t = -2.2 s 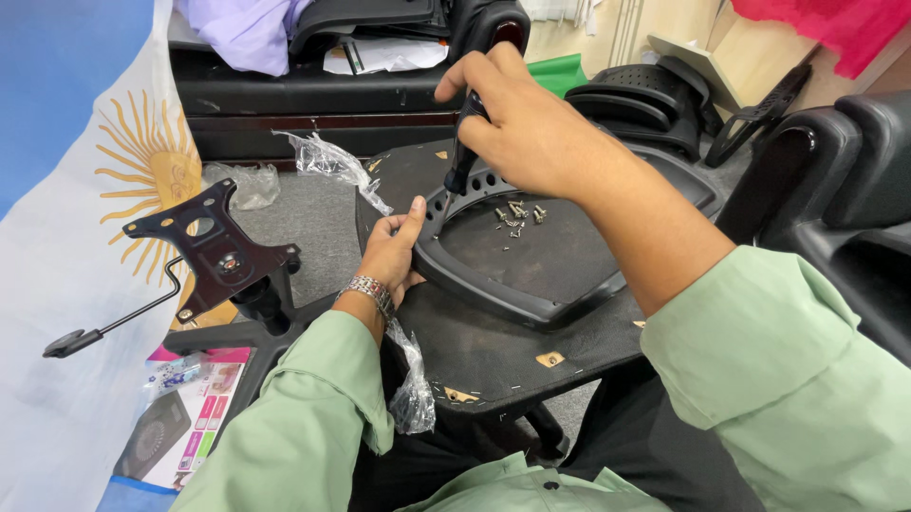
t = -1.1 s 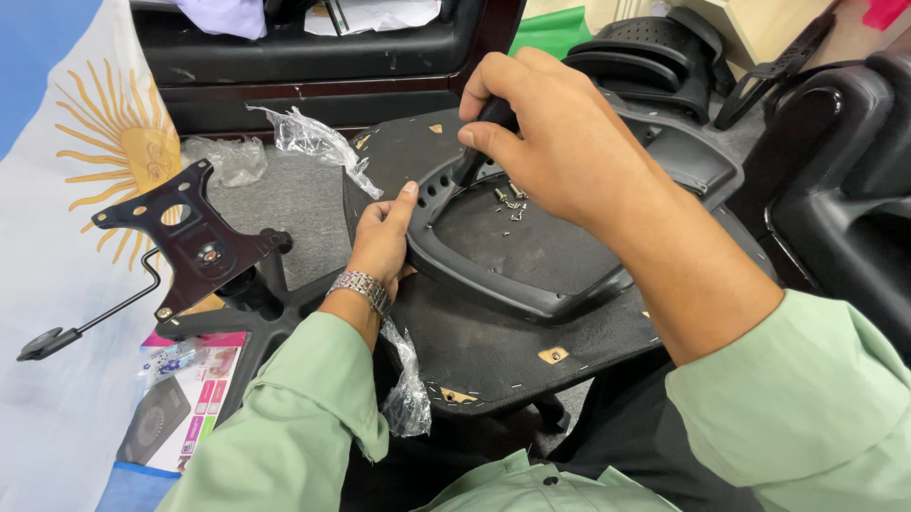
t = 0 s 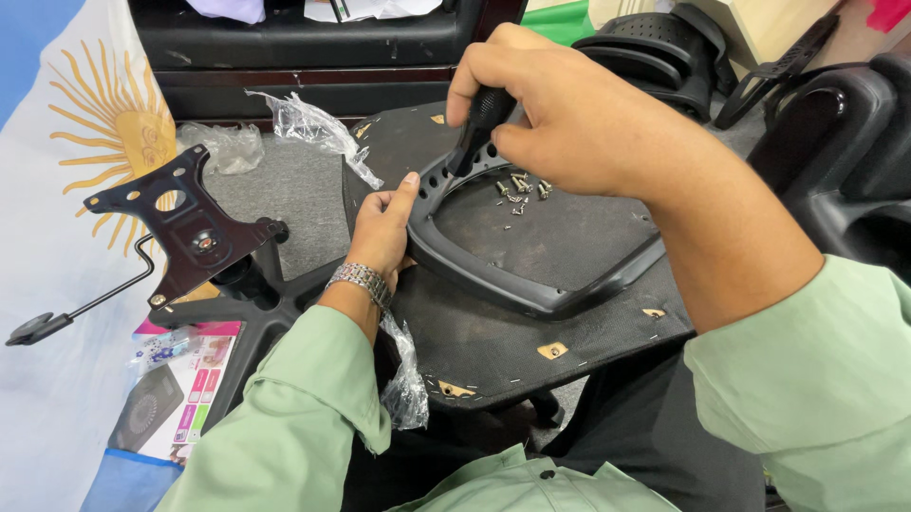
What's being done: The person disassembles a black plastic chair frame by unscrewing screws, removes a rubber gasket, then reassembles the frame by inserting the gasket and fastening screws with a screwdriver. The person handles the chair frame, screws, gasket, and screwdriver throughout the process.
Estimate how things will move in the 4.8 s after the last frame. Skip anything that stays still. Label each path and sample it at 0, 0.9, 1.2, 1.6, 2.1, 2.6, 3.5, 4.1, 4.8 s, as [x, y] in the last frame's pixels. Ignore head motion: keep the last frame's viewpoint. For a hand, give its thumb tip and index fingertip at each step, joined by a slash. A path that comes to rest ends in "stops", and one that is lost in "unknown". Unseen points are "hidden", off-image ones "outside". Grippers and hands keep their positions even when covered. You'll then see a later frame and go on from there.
black-handled screwdriver: [467, 149] [449, 141] [450, 135] [452, 136] [434, 137] [437, 143] [453, 142] [453, 140] [554, 158]
right hand: [509, 140]/[465, 120] [442, 77]/[432, 72] [440, 73]/[431, 53] [445, 72]/[464, 59] [403, 91]/[431, 65] [414, 89]/[418, 50] [443, 83]/[455, 65] [445, 108]/[442, 59] [593, 111]/[585, 126]

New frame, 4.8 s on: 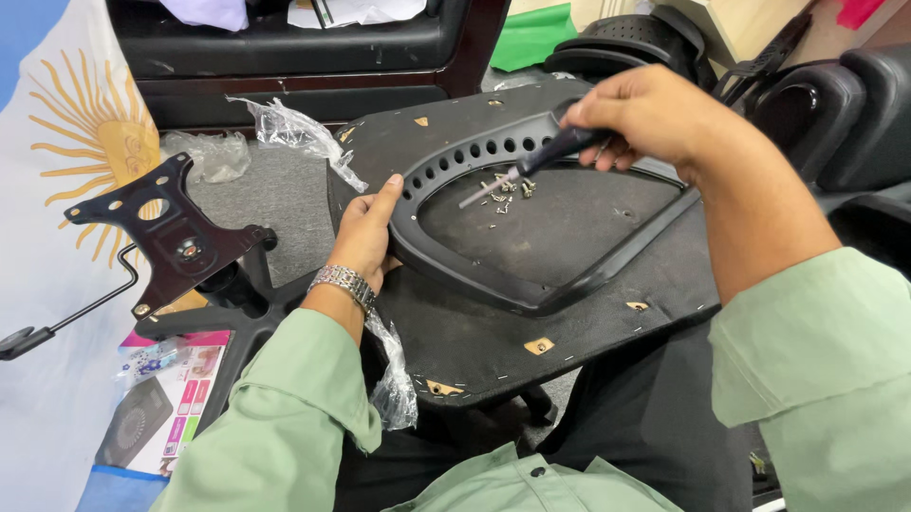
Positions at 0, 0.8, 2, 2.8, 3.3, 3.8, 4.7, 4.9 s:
black plastic armrest frame: [549, 299] [549, 299] [530, 291] stops
black-handled screwdriver: [538, 159] [510, 239] hidden hidden hidden hidden hidden hidden
left hand: [395, 175]/[396, 199] [400, 178]/[389, 199] [403, 207]/[407, 223] [404, 208]/[407, 224] [408, 204]/[404, 224] [407, 207]/[401, 221] [409, 207]/[403, 221] [426, 216]/[398, 227]
right hand: [574, 113]/[567, 128] [499, 231]/[491, 218] [465, 250]/[461, 247] [468, 246]/[467, 246] [467, 245]/[471, 244] [464, 248]/[465, 244] [466, 245]/[472, 245] [461, 247]/[472, 240]

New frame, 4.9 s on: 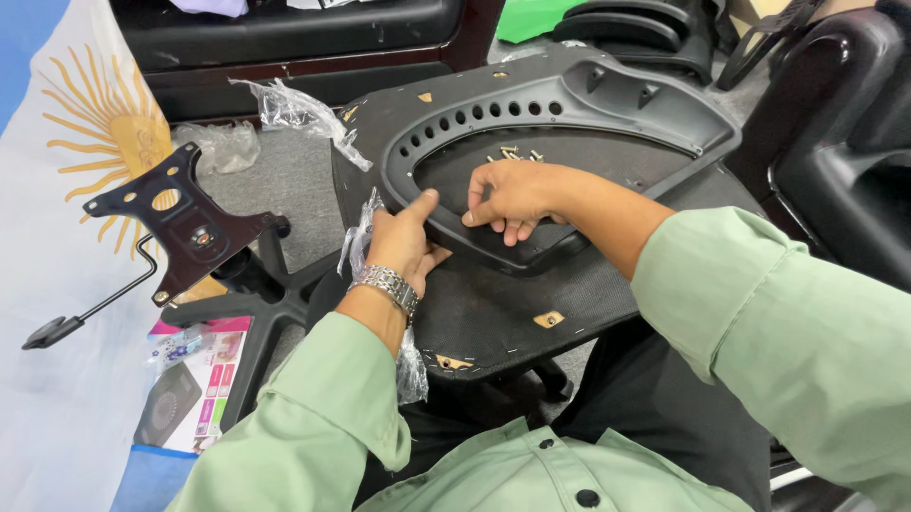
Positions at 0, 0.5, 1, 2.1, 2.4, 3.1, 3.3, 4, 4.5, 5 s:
black-handled screwdriver: hidden hidden [561, 210] [554, 158] [552, 159] [552, 160] [551, 160] [537, 137] [535, 142] [528, 129]
left hand: [433, 191]/[406, 204] [454, 212]/[400, 204] [451, 208]/[404, 195] stops
right hand: [469, 221]/[480, 215] [471, 223]/[484, 221] [551, 216]/[555, 188] [577, 161]/[567, 147] [574, 165]/[564, 153] [574, 165]/[562, 151] [572, 166]/[562, 153] [568, 139]/[548, 120] [564, 146]/[545, 128] [554, 131]/[530, 109]

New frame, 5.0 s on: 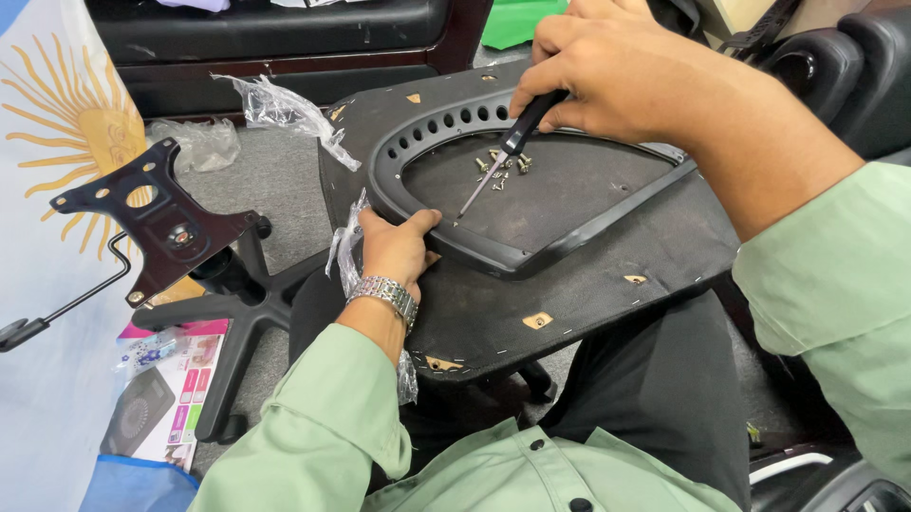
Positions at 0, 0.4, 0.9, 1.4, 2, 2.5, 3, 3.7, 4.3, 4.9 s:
black-handled screwdriver: [518, 137] [513, 146] [485, 157] [468, 150] [469, 136] [476, 141] [478, 146] [478, 147] [481, 146] [473, 145]
right hand: [545, 139]/[521, 117] [543, 147]/[520, 128] [514, 158]/[482, 134] [478, 130]/[440, 106] [475, 103]/[466, 84] [470, 105]/[461, 76] [478, 106]/[461, 84] [470, 113]/[476, 93] [475, 90]/[468, 57] [473, 119]/[448, 62]

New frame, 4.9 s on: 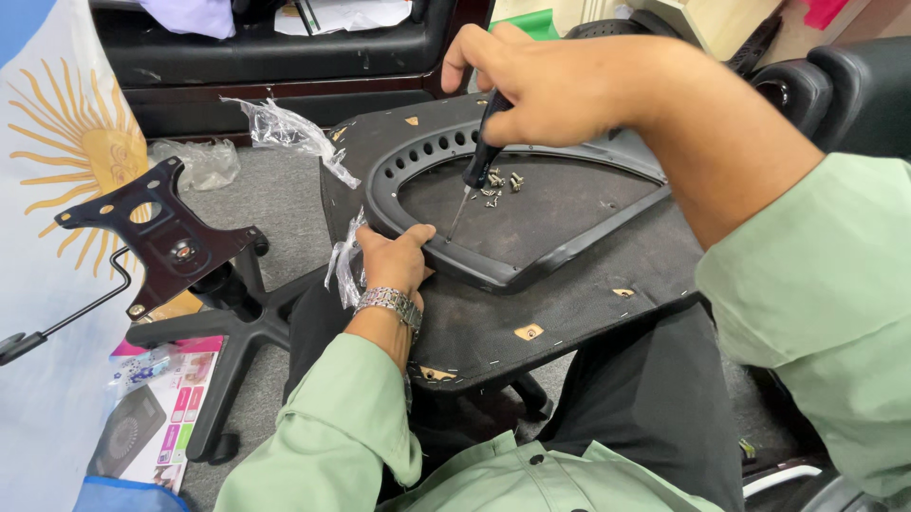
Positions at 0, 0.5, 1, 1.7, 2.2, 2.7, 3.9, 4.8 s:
black plastic armrest frame: [522, 277] [522, 278] [522, 280] [522, 278] [521, 280] [525, 279] [513, 251] [513, 255]
black-handled screwdriver: [480, 162] [486, 164] [489, 164] [486, 164] [521, 178] [513, 212] [548, 205] [548, 205]
small silver screw: [450, 239] [450, 240] [449, 241] [450, 239] [412, 200] stops
small silver screw: hidden hidden hidden hidden hidden hidden [492, 186] [483, 234]
left hand: [430, 229]/[384, 224] [429, 229]/[383, 223] [429, 229]/[385, 224] [428, 228]/[381, 222] [419, 214]/[390, 214] [423, 213]/[395, 210] [451, 247]/[451, 256] [453, 250]/[447, 268]
right hand: [480, 138]/[458, 85] [484, 135]/[471, 86] [482, 125]/[484, 92] [488, 141]/[487, 120] [547, 151]/[544, 147] [541, 215]/[534, 183] [507, 184]/[497, 179] [487, 236]/[486, 240]

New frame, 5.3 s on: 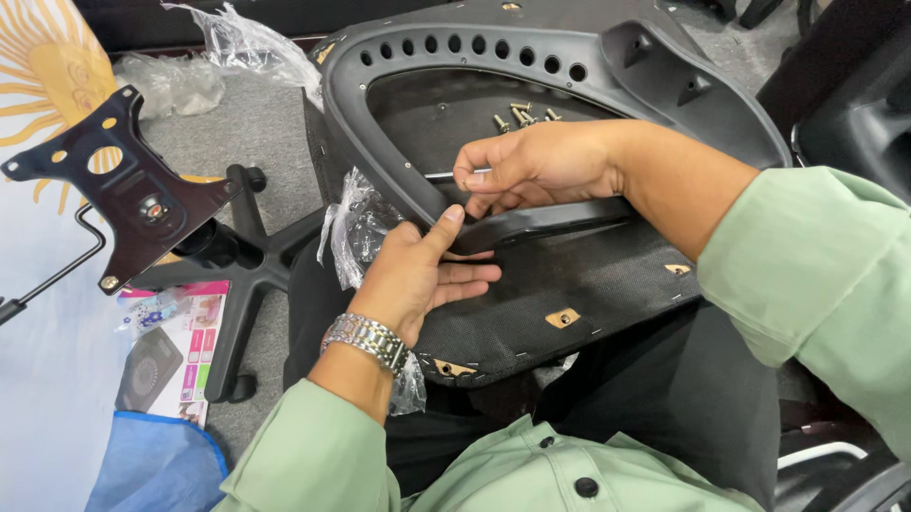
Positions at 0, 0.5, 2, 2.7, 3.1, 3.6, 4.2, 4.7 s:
black plastic armrest frame: [535, 222] [536, 248] [538, 249] [537, 254] [537, 255] [539, 247] [541, 239] [544, 234]
small silver screw: [464, 185] [453, 177] [464, 186] [463, 188] [453, 198] [459, 198] [464, 184] [482, 224]
left hand: [454, 212]/[452, 236] [455, 218]/[439, 202] [452, 216]/[446, 212] [450, 218]/[442, 207] [452, 217]/[445, 205] [450, 215]/[446, 212] [454, 218]/[452, 219] [457, 223]/[454, 219]
right hand: [468, 183]/[469, 195] [452, 173]/[460, 186] [466, 179]/[467, 187] [465, 180]/[463, 192] [453, 194]/[452, 202] [464, 193]/[464, 198] [466, 180]/[468, 189] [488, 228]/[489, 229]

